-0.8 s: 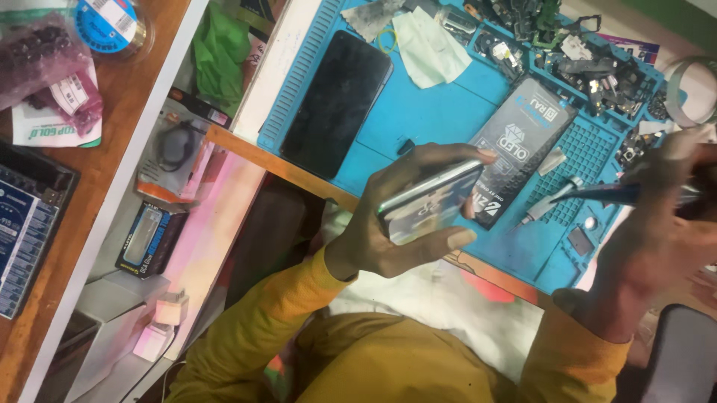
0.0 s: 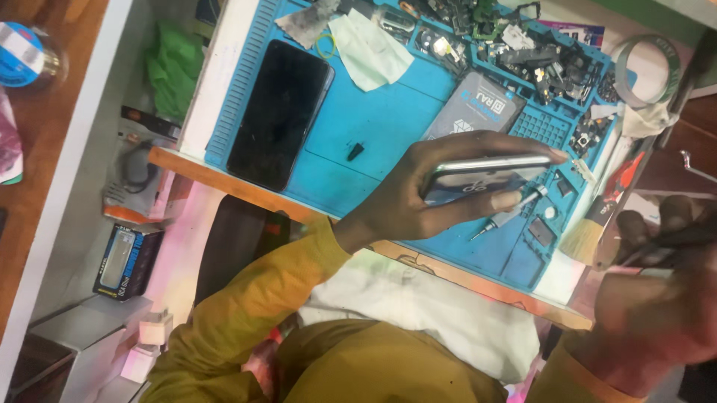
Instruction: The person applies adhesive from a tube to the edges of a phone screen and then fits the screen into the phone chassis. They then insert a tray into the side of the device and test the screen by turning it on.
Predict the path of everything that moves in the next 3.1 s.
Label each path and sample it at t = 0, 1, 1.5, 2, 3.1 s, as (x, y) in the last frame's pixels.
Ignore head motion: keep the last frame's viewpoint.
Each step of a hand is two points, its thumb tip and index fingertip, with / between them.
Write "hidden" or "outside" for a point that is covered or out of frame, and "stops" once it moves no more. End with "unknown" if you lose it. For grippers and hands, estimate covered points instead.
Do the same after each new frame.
silver-edged smartphone: (486, 177) (477, 190) (476, 194) (472, 216) (462, 175)
black glue tube with red label: (678, 246) (651, 265) (634, 278) (603, 299) (573, 253)
left hand: (509, 206)/(530, 164) (500, 216)/(510, 182) (495, 226)/(506, 190) (492, 247)/(508, 213) (474, 205)/(473, 177)
right hand: (690, 263)/(690, 226) (533, 268)/(605, 241) (523, 302)/(629, 271) (509, 309)/(649, 277) (466, 304)/(625, 257)

